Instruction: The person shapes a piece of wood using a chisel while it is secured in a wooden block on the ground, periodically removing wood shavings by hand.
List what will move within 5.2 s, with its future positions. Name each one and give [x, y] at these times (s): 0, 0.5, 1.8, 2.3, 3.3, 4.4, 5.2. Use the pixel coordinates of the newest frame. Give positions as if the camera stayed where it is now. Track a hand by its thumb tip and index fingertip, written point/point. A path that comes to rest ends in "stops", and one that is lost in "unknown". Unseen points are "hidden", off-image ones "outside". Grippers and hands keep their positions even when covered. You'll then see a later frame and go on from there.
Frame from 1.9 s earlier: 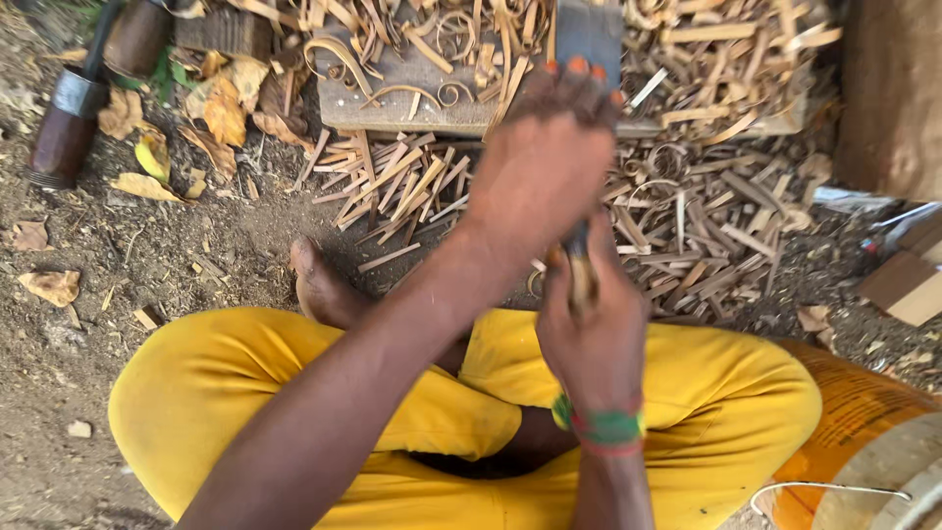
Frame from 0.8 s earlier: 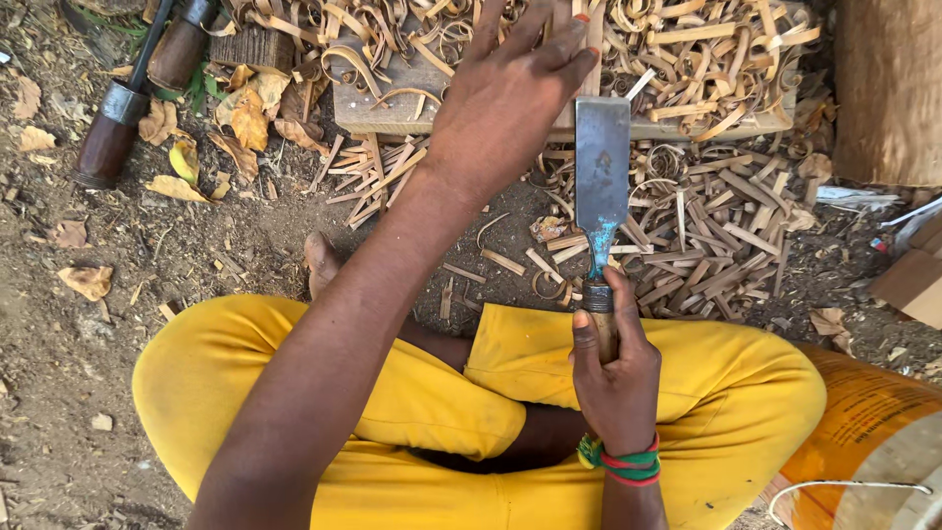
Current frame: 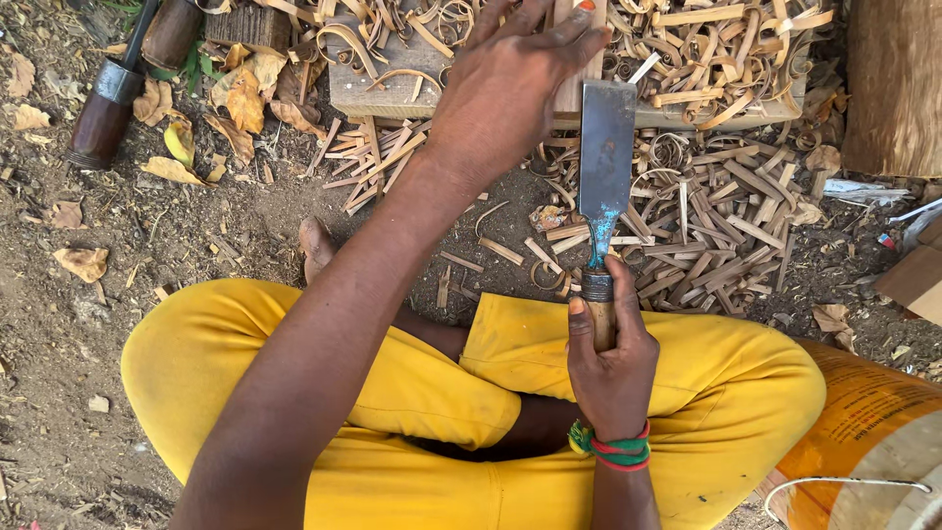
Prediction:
wide flat chisel with wooden handle: [602, 218] [590, 214] [598, 217] [589, 213] [597, 216] [587, 207] [586, 207]
left hand: [546, 80]/[603, 28] [534, 87]/outside [566, 82]/[575, 41] [534, 70]/[563, 38] [541, 70]/[566, 43] [539, 77]/[571, 46] [540, 77]/[569, 47]

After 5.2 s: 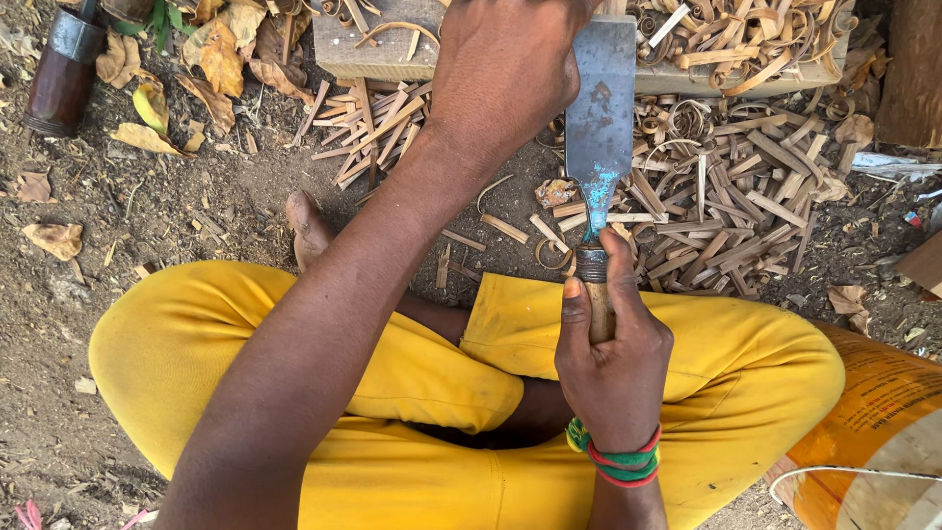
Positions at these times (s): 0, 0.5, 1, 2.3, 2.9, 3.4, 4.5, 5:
wide flat chisel with wooden handle: [598, 181] [594, 190] [588, 83] [602, 188] [596, 183] [595, 182] [645, 150] [623, 193]
left hand: [549, 36]/outside [585, 169]/[594, 126] [585, 99]/[602, 6] [562, 42]/outside [541, 40]/outside [547, 39]/outside [496, 80]/[541, 7] [558, 45]/[592, 12]
right hand: [571, 281]/[609, 230] [567, 293]/[596, 241] [560, 193]/[592, 122] [578, 279]/[612, 235] [572, 281]/[607, 233] [574, 284]/[602, 229] [605, 222]/[635, 171] [583, 282]/[619, 240]

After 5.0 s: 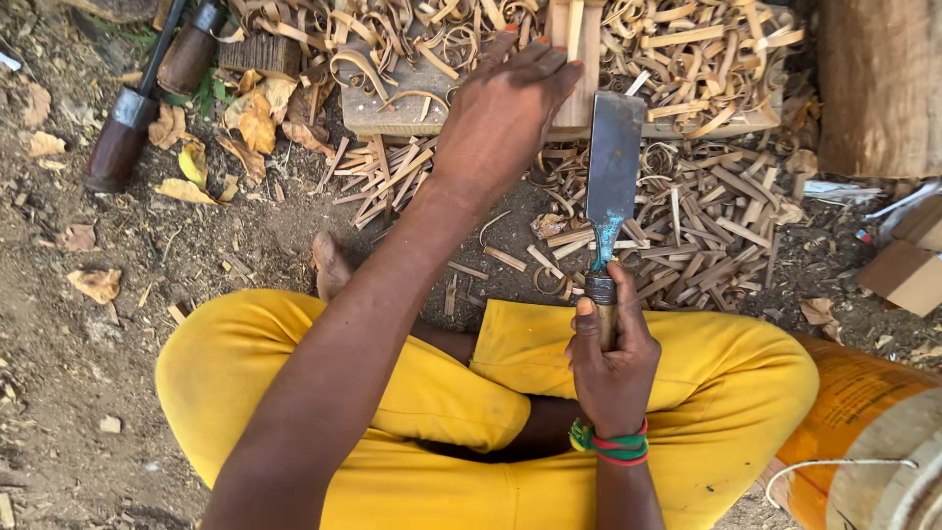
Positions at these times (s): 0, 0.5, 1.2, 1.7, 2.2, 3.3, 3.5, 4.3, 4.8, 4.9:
wide flat chisel with wooden handle: [608, 224] [600, 225] [597, 223] [593, 221] [593, 222] [589, 218] [581, 217] [592, 213] [581, 220] [579, 216]
left hand: [544, 100]/[570, 73] [563, 92]/[570, 62] [536, 100]/[574, 52] [551, 88]/[567, 63] [549, 88]/[565, 63] [552, 101]/[587, 48] [525, 103]/[582, 50] [524, 110]/[583, 45] [583, 195]/[587, 148] [578, 187]/[584, 138]
right hand: [579, 305]/[608, 265] [568, 307]/[603, 264] [572, 305]/[601, 264] [566, 305]/[593, 264] [567, 305]/[595, 262] [571, 306]/[601, 264] [566, 307]/[595, 263] [582, 298]/[604, 260] [572, 301]/[592, 260] [569, 295]/[586, 250]

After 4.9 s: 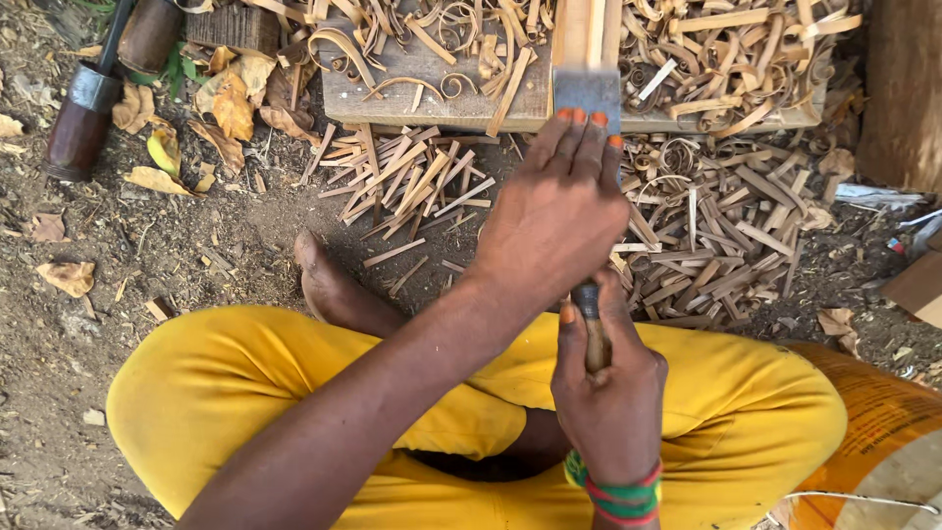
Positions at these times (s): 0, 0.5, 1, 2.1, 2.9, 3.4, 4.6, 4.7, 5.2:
wide flat chisel with wooden handle: [586, 218] [576, 118] [673, 215] [601, 222] [587, 219] [587, 217] [606, 216] [597, 217] [594, 209]
left hand: [586, 184]/[596, 130] [584, 86]/[608, 24] [565, 88]/[601, 35] [540, 72]/[586, 43] [532, 89]/[587, 38] [532, 87]/[585, 40] [562, 95]/[606, 39] [637, 162]/[677, 113] [675, 208]/[741, 224]
right hand: [571, 304]/[592, 256] [553, 225]/[581, 169] [630, 293]/[653, 244] [572, 306]/[608, 264] [561, 310]/[597, 265] [561, 310]/[597, 266] [590, 304]/[609, 260] [583, 308]/[611, 265] [569, 307]/[595, 259]

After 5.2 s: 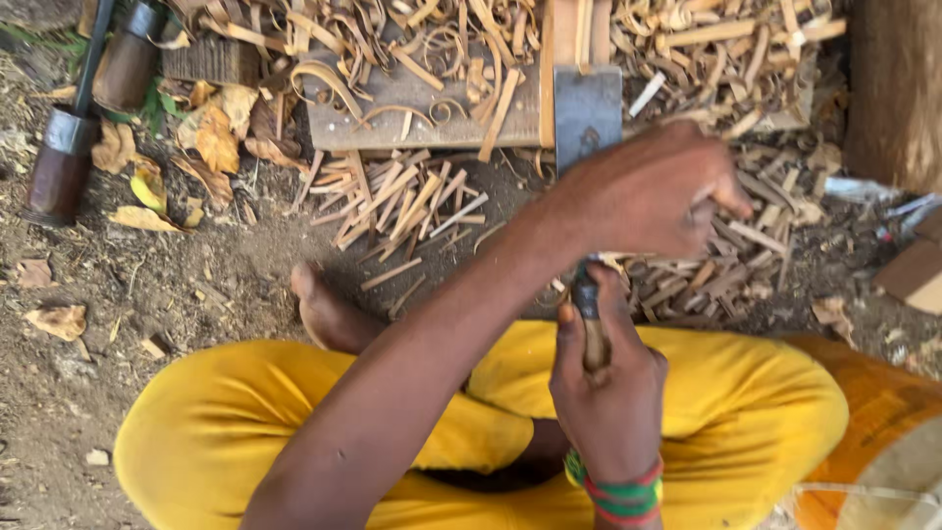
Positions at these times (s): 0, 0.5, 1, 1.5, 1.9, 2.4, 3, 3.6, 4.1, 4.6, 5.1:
wide flat chisel with wooden handle: [589, 218] [578, 145] [644, 231] [594, 225] [586, 212] [577, 133] [638, 242] [601, 227] [603, 232] [592, 230] [593, 230]
left hand: [668, 212]/[734, 225] [654, 130]/[718, 116] [521, 63]/[574, 19] [557, 93]/[578, 43] [584, 151]/[587, 107] [582, 71]/[591, 34] [528, 71]/[588, 29] [557, 78]/[574, 38] [523, 88]/[578, 44] stops
right hand: [569, 318]/[593, 269] [552, 224]/[566, 177] [605, 321]/[640, 266] [578, 313]/[603, 268] [574, 301]/[597, 249] [557, 230]/[578, 173] [601, 326]/[633, 276] [575, 314]/[608, 267] [579, 323]/[613, 278] [569, 324]/[600, 276] [572, 326]/[599, 273]

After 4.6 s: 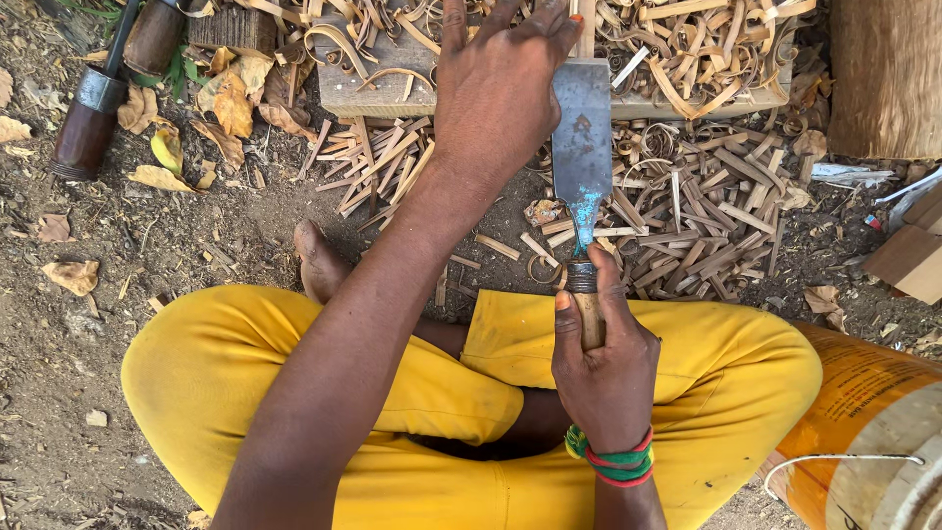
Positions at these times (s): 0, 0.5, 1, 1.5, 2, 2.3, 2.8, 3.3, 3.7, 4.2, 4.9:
wide flat chisel with wooden handle: [584, 202] [585, 201] [576, 203] [576, 202] [575, 202] [586, 199] [598, 197] [573, 194] [574, 205] [563, 118] [642, 212]
left hand: [522, 75]/[572, 30] [522, 73]/[571, 29] [522, 80]/[574, 32] [526, 73]/[574, 31] [524, 70]/[571, 30] [525, 78]/[573, 27] [531, 84]/[569, 18] [569, 78]/[608, 29] [634, 197]/[693, 206] [686, 94]/[707, 94] [545, 65]/[573, 36]
right hand: [561, 294]/[592, 248] [564, 295]/[590, 243] [556, 292]/[586, 248] [556, 292]/[587, 247] [557, 294]/[586, 248] [575, 286]/[599, 249] [592, 282]/[612, 245] [559, 279]/[576, 235] [556, 292]/[580, 245] [538, 190]/[560, 143] [609, 281]/[629, 238]

